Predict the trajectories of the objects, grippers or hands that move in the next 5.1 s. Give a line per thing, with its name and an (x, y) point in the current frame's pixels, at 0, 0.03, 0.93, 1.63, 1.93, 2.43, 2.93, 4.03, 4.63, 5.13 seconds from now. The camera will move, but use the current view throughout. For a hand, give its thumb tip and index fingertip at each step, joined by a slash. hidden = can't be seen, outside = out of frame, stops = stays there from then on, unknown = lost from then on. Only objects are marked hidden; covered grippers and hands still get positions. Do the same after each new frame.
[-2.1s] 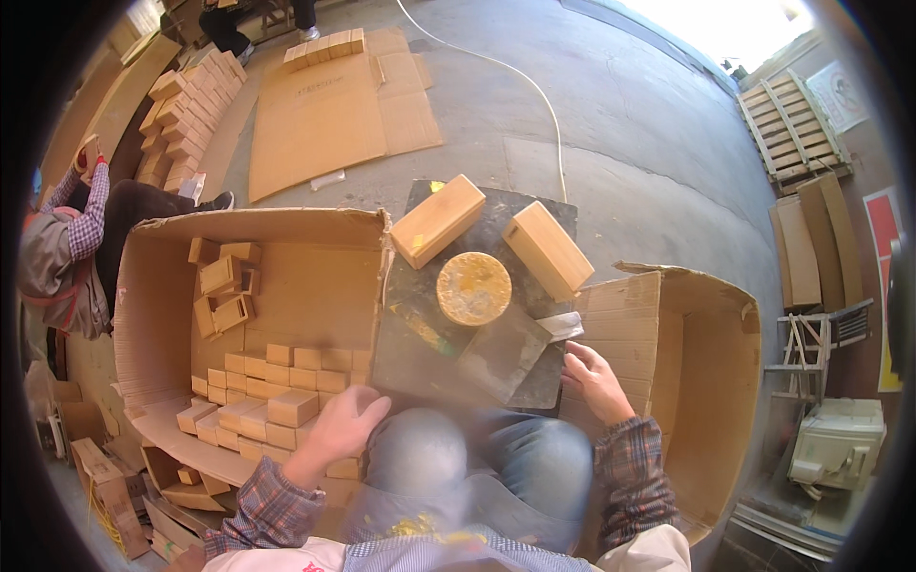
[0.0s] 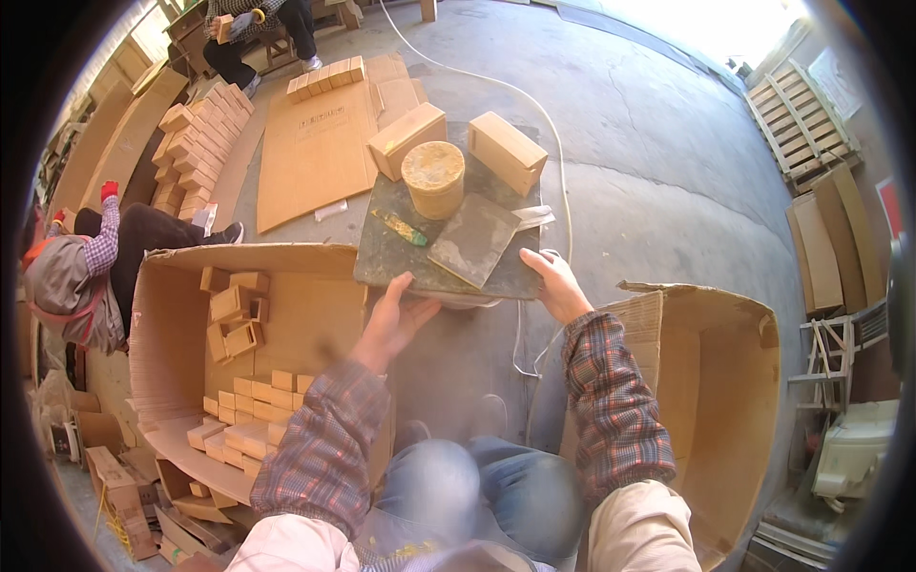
white plastic bucket: (461, 299) (461, 299) (462, 272) stops
small wooden box: (229, 305) (229, 305) (229, 305) (229, 305) (229, 305) (229, 305) (229, 305) (237, 314) (237, 354) (332, 459)
left hand: (406, 274)/(416, 273) (406, 274)/(416, 274) (365, 478)/(388, 483) (398, 467)/(418, 474) (379, 451)/(401, 458) (282, 418)/(309, 410) (327, 431)/(339, 419) (246, 323)/(252, 322) (259, 411)/(265, 361) (289, 447)/(309, 400)
right hand: (522, 249)/(514, 250) (522, 250)/(514, 251) (507, 520)/(495, 519) (517, 479)/(506, 483) (517, 461)/(506, 464) (622, 458)/(618, 444) (567, 433)/(564, 424) (568, 368)/(567, 361) (323, 432)/(324, 368) (385, 492)/(403, 422)

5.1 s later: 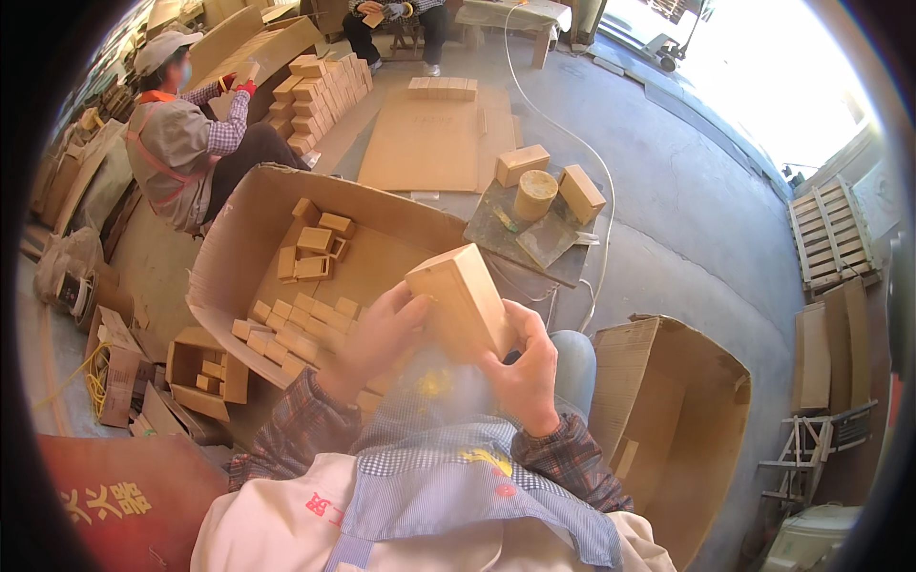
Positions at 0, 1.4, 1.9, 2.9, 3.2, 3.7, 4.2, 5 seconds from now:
small wooden box: (461, 305) (485, 327) (490, 327) (482, 326) (484, 327) (477, 338) (462, 310) (454, 343)
folded gray sandpaper: (587, 239) (587, 239) (587, 239) (587, 239) (587, 239) (587, 239) (585, 236) (499, 339)
left hand: (425, 297)/(438, 282) (438, 285)/(493, 301) (439, 286)/(491, 303) (433, 288)/(475, 294) (431, 291)/(480, 302) (452, 373)/(456, 316) (452, 354)/(434, 314) (450, 382)/(430, 340)
right hand: (475, 344)/(501, 304) (473, 382)/(520, 330) (477, 379)/(510, 338) (491, 372)/(500, 334) (473, 381)/(503, 335) (505, 370)/(499, 325) (585, 251)/(581, 233) (505, 364)/(506, 327)

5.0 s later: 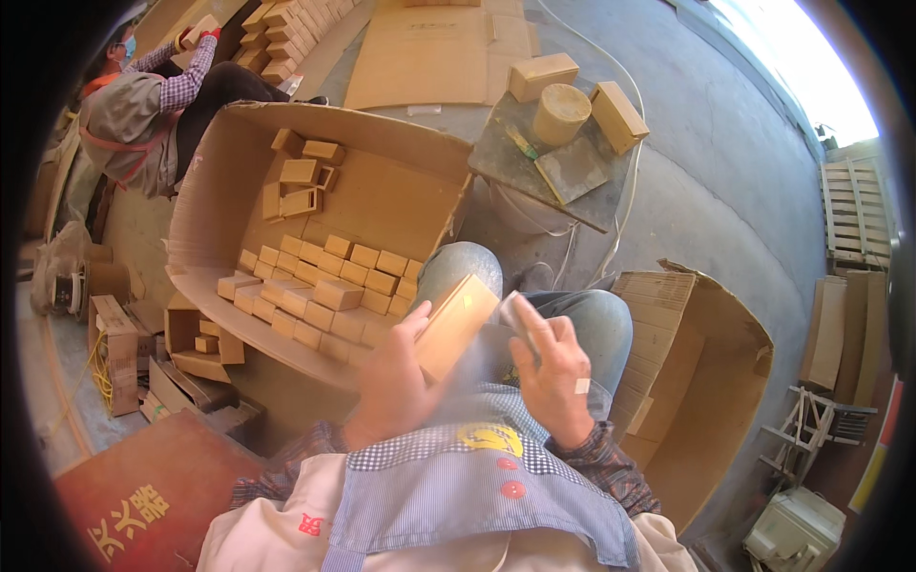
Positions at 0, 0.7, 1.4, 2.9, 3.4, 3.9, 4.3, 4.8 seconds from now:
small wooden box: (454, 329) (459, 332) (460, 331) (469, 330) (469, 328) (472, 329) stops
folded gray sandpaper: (512, 313) (484, 322) (493, 320) (521, 328) (516, 323) (525, 317) (504, 353) (504, 349)
left hand: (451, 361)/(424, 316) (456, 366)/(436, 315) (456, 366)/(435, 315) (459, 352)/(456, 308) (455, 353)/(456, 305) (454, 357)/(456, 307) (464, 356)/(453, 308) (471, 358)/(452, 311)
right hand: (519, 339)/(522, 296) (494, 345)/(491, 309) (495, 343)/(494, 308) (501, 333)/(516, 334) (500, 329)/(509, 325) (513, 307)/(525, 318) (494, 331)/(499, 346) (509, 306)/(502, 318)

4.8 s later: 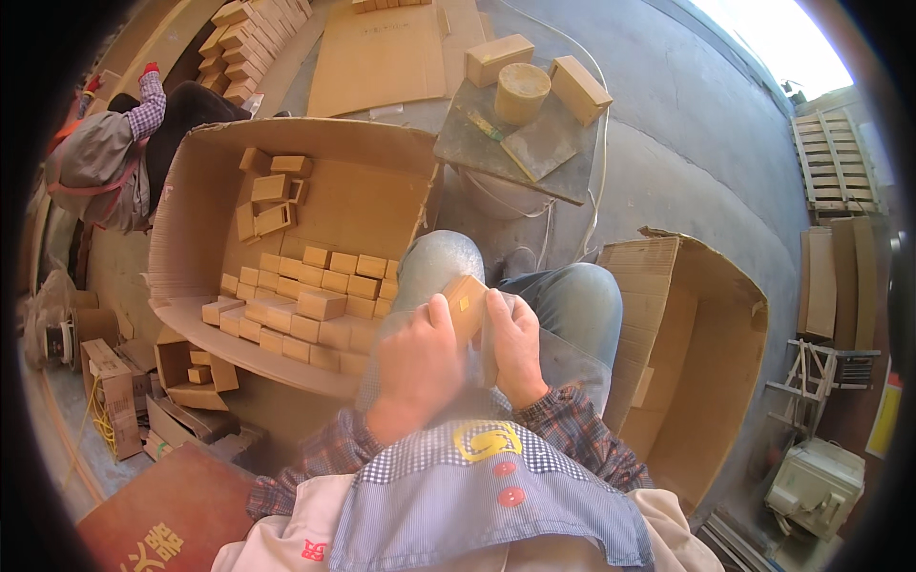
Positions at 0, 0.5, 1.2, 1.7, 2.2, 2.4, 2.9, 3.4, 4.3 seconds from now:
small wooden box: (459, 312) (464, 346) (468, 349) (467, 349) (467, 348) (466, 348) (467, 347) (467, 349) (463, 355)
folded gray sandpaper: (492, 332) (495, 352) (498, 360) (498, 361) (498, 361) (496, 362) (494, 363) (492, 362) (523, 359)
left hand: (461, 348)/(435, 302) (477, 371)/(467, 303) (466, 362)/(461, 314) (468, 362)/(460, 312) (468, 364)/(461, 316) (465, 365)/(459, 316) (465, 363)/(457, 315) (465, 363)/(457, 316) (468, 367)/(450, 312)
right hand: (492, 289)/(487, 304) (490, 313)/(484, 320) (486, 336)/(494, 347) (486, 337)/(491, 351) (485, 337)/(490, 350) (482, 338)/(486, 350) (476, 341)/(483, 352) (477, 328)/(488, 343) (511, 318)/(518, 331)

